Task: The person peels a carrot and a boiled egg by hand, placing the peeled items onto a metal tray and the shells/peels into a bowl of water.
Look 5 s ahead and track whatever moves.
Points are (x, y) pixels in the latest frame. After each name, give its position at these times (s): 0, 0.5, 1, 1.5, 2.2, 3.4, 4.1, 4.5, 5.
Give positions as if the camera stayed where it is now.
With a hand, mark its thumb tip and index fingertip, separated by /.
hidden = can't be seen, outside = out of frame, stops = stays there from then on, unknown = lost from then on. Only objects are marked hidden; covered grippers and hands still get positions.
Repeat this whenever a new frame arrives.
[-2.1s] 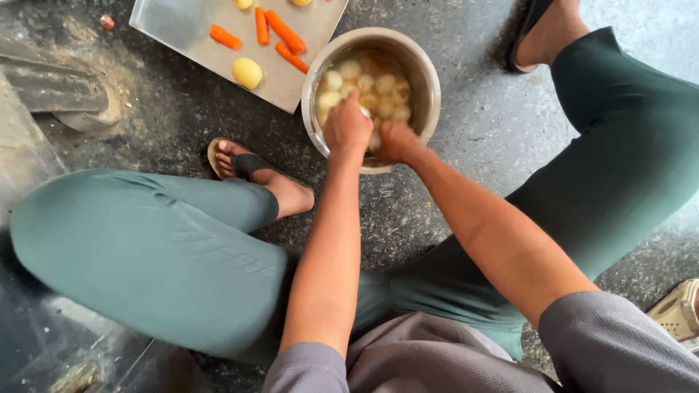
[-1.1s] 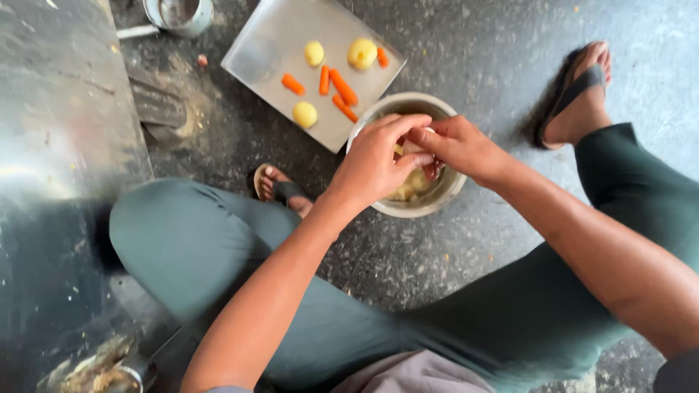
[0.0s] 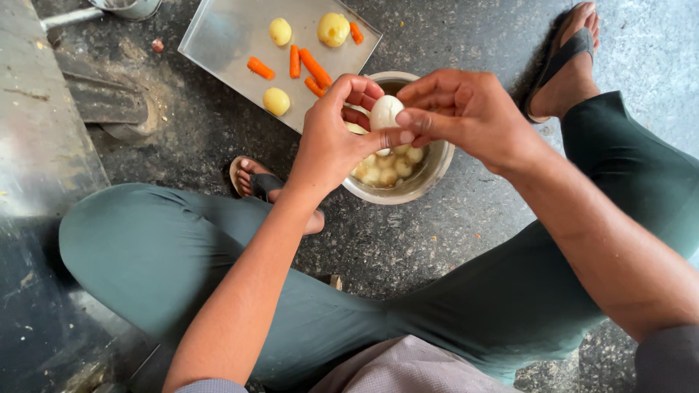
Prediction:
white eggshell pieces: hidden (422, 94) (432, 87) (424, 96) (440, 85) (433, 91) (436, 94) (424, 89) (426, 99)
left hand: (410, 139)/(380, 101) (395, 131)/(378, 88) (377, 100)/(394, 86) (402, 133)/(391, 87) (399, 120)/(403, 84) (410, 137)/(398, 97) (401, 149)/(413, 92) (392, 127)/(393, 77) (393, 116)/(390, 92)
right hand: (410, 117)/(402, 101) (425, 107)/(412, 88) (417, 107)/(404, 84) (409, 115)/(394, 90) (420, 103)/(408, 80) (408, 107)/(400, 94) (417, 108)/(409, 101) (412, 121)/(400, 84) (400, 138)/(411, 97)

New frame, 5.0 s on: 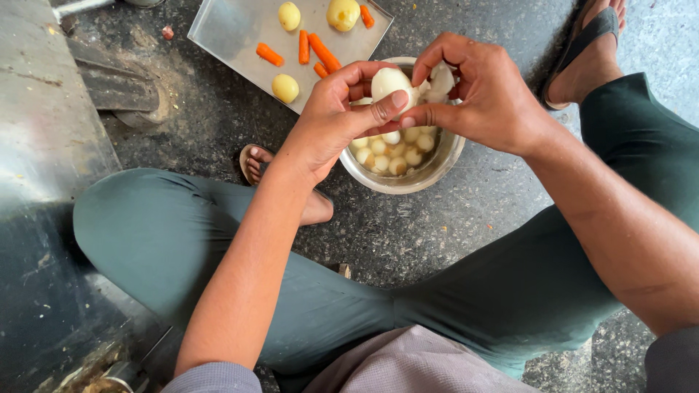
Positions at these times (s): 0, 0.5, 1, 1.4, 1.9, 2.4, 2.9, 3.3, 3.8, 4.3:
white boiled egg: (392, 88) (394, 91) (393, 90) (399, 100) (337, 86) (325, 80) (321, 83) (344, 82) (376, 81) (306, 72)
white eggshell pieces: (437, 83) (435, 92) (438, 77) (435, 81) (415, 122) (412, 117) (388, 80) stops
left hand: (400, 100)/(399, 76) (401, 96)/(390, 85) (388, 92)/(402, 57) (379, 76)/(408, 73) (330, 59)/(345, 67) (332, 68)/(326, 62) (312, 73)/(326, 82) (386, 109)/(376, 90) (390, 77)/(381, 74) (318, 61)/(291, 55)
right hand: (408, 123)/(420, 80) (399, 127)/(420, 87) (409, 106)/(402, 72) (408, 125)/(407, 87) (417, 139)/(409, 108) (421, 110)/(413, 84) (393, 136)/(388, 128) (391, 151)/(384, 138) (399, 133)/(399, 116) (388, 118)/(398, 114)

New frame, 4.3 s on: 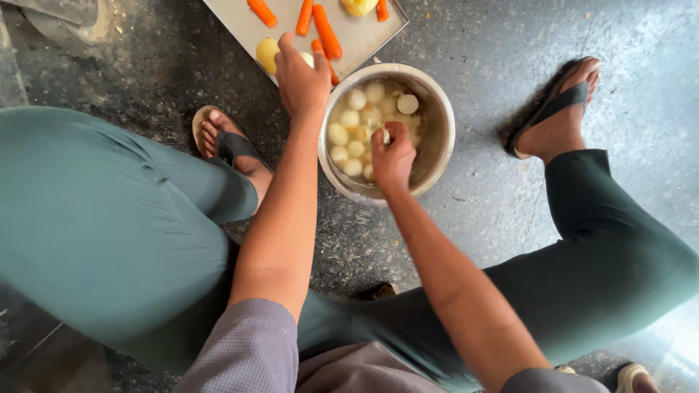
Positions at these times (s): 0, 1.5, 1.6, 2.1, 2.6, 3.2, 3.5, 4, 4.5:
white boiled egg: (306, 61) (336, 91) stops
brown-stained boiled egg: (384, 136) (463, 149) (460, 151) (454, 157) (433, 141) (435, 142) (439, 146) (438, 132) (433, 136)
left hand: (319, 53)/(289, 34) (453, 172)/(474, 107) (453, 173)/(481, 111) (456, 178)/(472, 133) (455, 165)/(434, 117) (427, 117)/(441, 113) (436, 124)/(448, 119) (431, 113)/(439, 105) (439, 132)/(433, 103)
right hand: (374, 137)/(384, 134) (507, 127)/(448, 144) (499, 131)/(444, 140) (481, 139)/(438, 143) (455, 153)/(453, 120) (446, 166)/(445, 122) (452, 165)/(450, 130) (452, 155)/(457, 122) (460, 149)/(458, 140)

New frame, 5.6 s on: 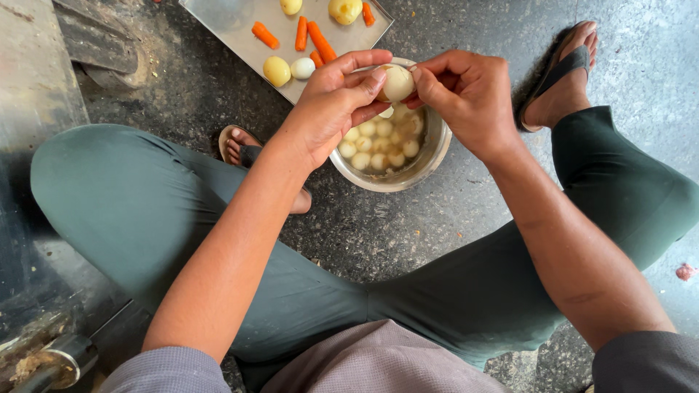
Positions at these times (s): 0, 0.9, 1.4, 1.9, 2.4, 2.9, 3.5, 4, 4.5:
brown-stained boiled egg: (395, 83) (383, 81) (386, 85) (392, 79) (399, 76) (397, 71) (392, 70) (396, 66) (392, 61)
left hand: (381, 76)/(390, 60) (380, 74)/(388, 57) (388, 74)/(391, 62) (390, 71)/(387, 75) (397, 86)/(394, 69) (384, 65)/(391, 46) (394, 79)/(390, 47) (388, 71)/(397, 46) (368, 57)/(389, 42)
right hand: (418, 74)/(413, 74) (401, 98)/(400, 66) (403, 102)/(400, 71) (407, 82)/(399, 62) (420, 79)/(399, 59) (415, 69)/(401, 58) (422, 62)/(419, 56) (427, 60)/(421, 44) (424, 67)/(423, 41)

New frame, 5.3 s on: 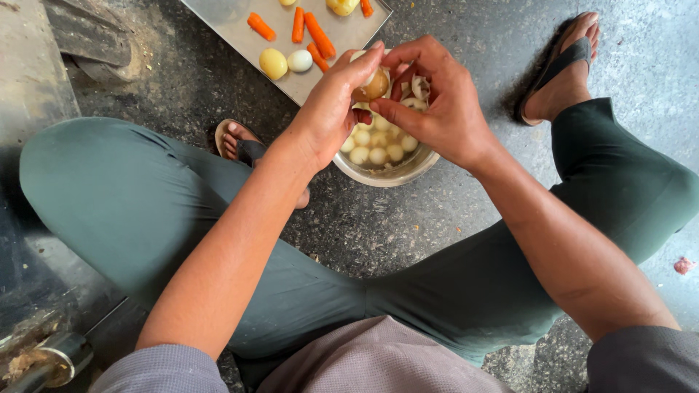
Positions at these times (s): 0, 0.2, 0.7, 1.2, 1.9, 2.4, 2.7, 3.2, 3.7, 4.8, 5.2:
brown-stained boiled egg: (370, 79) (371, 83) (374, 85) (370, 80) (371, 87) (373, 95) (372, 95) (365, 87) (357, 85) (350, 94) (364, 98)
brown-stained eggshell pieces: (417, 91) (421, 99) (409, 102) (408, 102) (408, 105) (404, 111) (405, 112) (398, 117) (389, 97) (410, 94) (395, 106)
left hand: (370, 51)/(383, 56) (369, 55)/(381, 69) (371, 63)/(390, 71) (363, 51)/(378, 72) (372, 56)/(378, 85) (367, 60)/(375, 78) (365, 60)/(374, 76) (352, 55)/(367, 67) (340, 53)/(365, 48) (351, 60)/(363, 61) (352, 56)/(369, 77)
right hand: (376, 108)/(386, 68) (382, 107)/(397, 95) (377, 111)/(387, 76) (386, 112)/(390, 92) (387, 115)/(390, 89) (398, 122)/(396, 109) (399, 124)/(390, 108) (394, 127)/(380, 109) (401, 121)/(383, 107) (400, 106)/(408, 86) (373, 124)/(379, 92)

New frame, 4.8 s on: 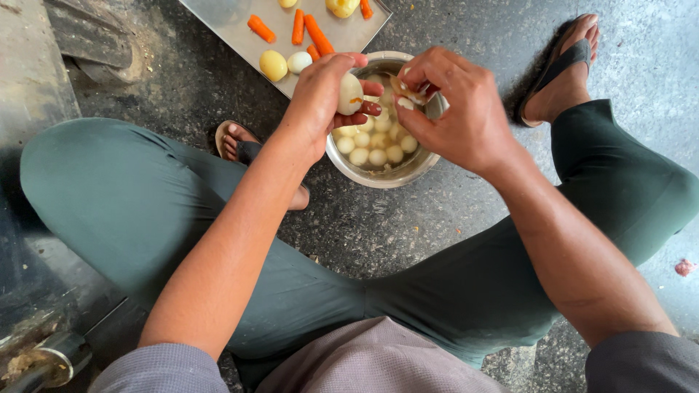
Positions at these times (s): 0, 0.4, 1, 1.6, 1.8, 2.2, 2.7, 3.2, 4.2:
brown-stained boiled egg: (348, 94) (362, 98) (364, 97) (368, 98) (364, 96) (364, 96) (366, 109) (363, 103) (364, 110)
brown-stained eggshell pieces: (407, 94) (392, 106) (391, 103) (391, 104) (391, 101) (394, 101) (388, 116) (392, 114) (430, 90)
left hand: (349, 61)/(361, 61) (350, 57)/(368, 78) (354, 56)/(369, 76) (363, 66)/(369, 73) (359, 63)/(365, 67) (358, 63)/(364, 62) (372, 74)/(373, 77) (366, 70)/(369, 71) (378, 133)/(370, 118)
right hand: (398, 106)/(406, 86) (371, 124)/(377, 92) (377, 114)/(382, 92) (382, 111)/(390, 95) (383, 104)/(386, 92) (388, 107)/(378, 82) (386, 128)/(383, 112) (393, 127)/(402, 109) (419, 87)/(411, 78)

